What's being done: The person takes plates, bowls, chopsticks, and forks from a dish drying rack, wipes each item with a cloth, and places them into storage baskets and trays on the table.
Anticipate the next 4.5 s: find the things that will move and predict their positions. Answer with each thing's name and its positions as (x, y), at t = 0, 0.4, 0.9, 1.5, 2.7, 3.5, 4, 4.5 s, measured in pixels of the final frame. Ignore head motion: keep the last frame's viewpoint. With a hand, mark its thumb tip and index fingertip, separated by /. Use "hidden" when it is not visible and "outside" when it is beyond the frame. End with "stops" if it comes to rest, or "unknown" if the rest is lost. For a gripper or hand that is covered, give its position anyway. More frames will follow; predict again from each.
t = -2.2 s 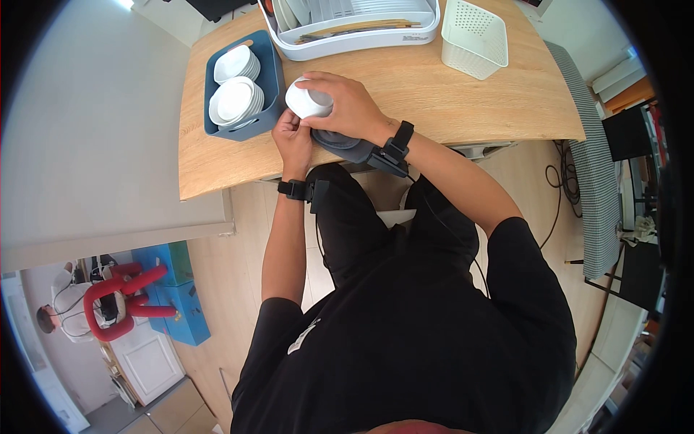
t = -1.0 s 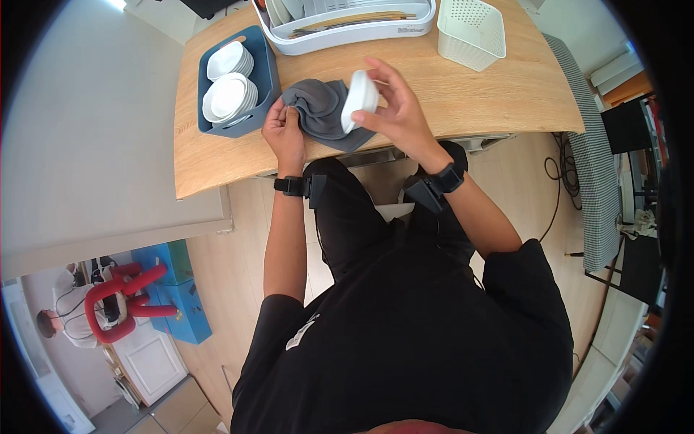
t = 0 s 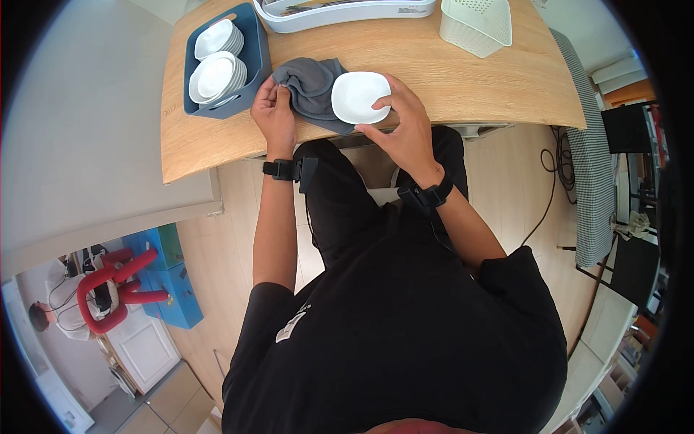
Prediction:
small white bowl: (361, 98) (361, 94) (360, 92) (362, 78) outside outside stops
right hand: (364, 127)/(382, 108) (372, 122)/(378, 101) (378, 116)/(379, 96) (375, 103)/(367, 93) outside outside stops

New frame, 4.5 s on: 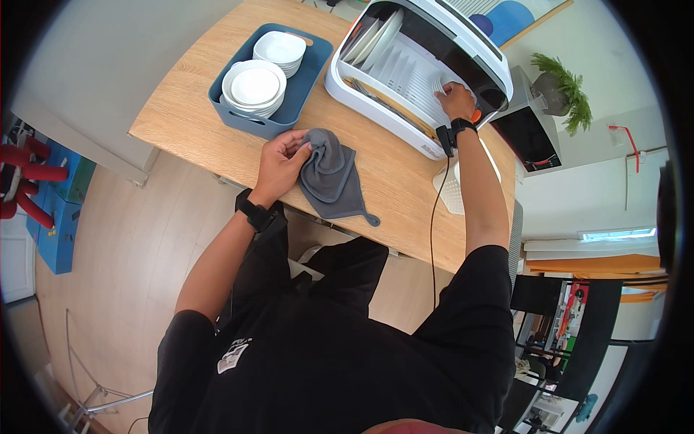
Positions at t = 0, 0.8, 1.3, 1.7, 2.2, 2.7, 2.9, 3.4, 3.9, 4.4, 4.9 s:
small white bowl: (280, 48) (280, 48) (279, 47) (293, 44) (341, 157) (336, 175) (346, 170) (348, 138) (342, 161) (351, 169) (316, 157)
gray cloth: hidden (330, 175) (330, 175) (329, 177) (327, 179) (316, 186) (317, 179) (322, 183) (319, 184) (320, 188) (316, 196)
right hand: (436, 95)/(444, 92) (374, 65)/(383, 65) (297, 67)/(294, 59) (306, 50)/(311, 45) (349, 175)/(355, 168) (355, 191)/(351, 188) (372, 179)/(361, 177) (345, 162)/(345, 161) (348, 188)/(351, 182) (362, 197)/(370, 186) (318, 178)/(328, 151)

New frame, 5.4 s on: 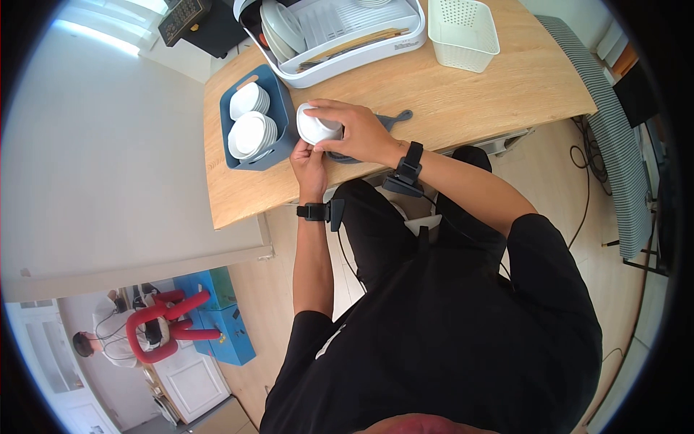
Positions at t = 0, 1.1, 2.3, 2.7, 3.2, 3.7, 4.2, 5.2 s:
small white bowl: (317, 124) (345, 120) (375, 117) (388, 94) (379, 110) (398, 90) (399, 122) (399, 119)
gray cloth: (347, 155) (348, 145) (352, 140) (371, 135) (361, 137) (363, 119) (352, 128) (352, 132)
left hand: (321, 138)/(318, 126) (325, 121)/(326, 109) (334, 117)/(333, 106) (345, 121)/(348, 108) (328, 123)/(335, 109) (328, 116)/(327, 106) (321, 127)/(313, 123) (324, 128)/(317, 125)
right hand: (322, 147)/(310, 114) (342, 136)/(343, 98) (387, 110)/(376, 93) (387, 110)/(400, 64) (381, 128)/(391, 100) (402, 109)/(409, 99) (405, 139)/(410, 112) (428, 135)/(420, 128)

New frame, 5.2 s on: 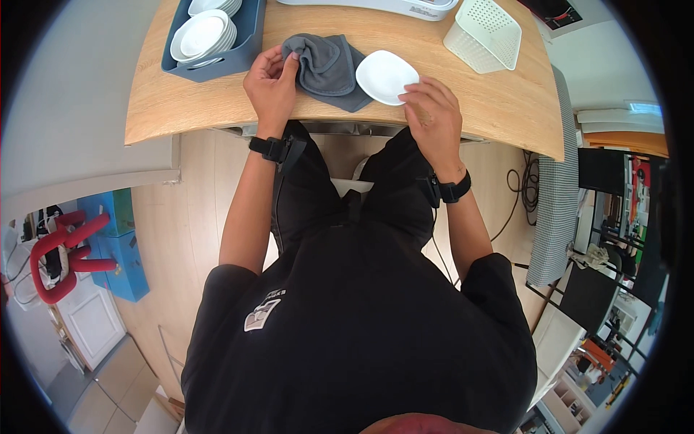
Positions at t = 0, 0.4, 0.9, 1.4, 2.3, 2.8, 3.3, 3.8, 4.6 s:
small white bowl: (387, 77) (416, 67) (433, 67) (441, 73) outside outside outside stops
right hand: (410, 106)/(406, 96) (428, 85)/(431, 77) (451, 81)/(451, 74) (459, 89)/(459, 80) outside outside outside outside (224, 5)/(230, 3)

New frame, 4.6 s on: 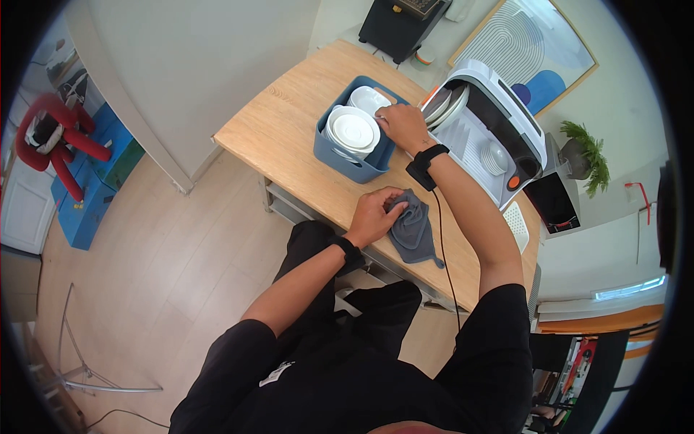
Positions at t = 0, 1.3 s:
small white bowl: (369, 101) (421, 249)
right hand: (379, 120)/(382, 120) (430, 273)/(431, 267)

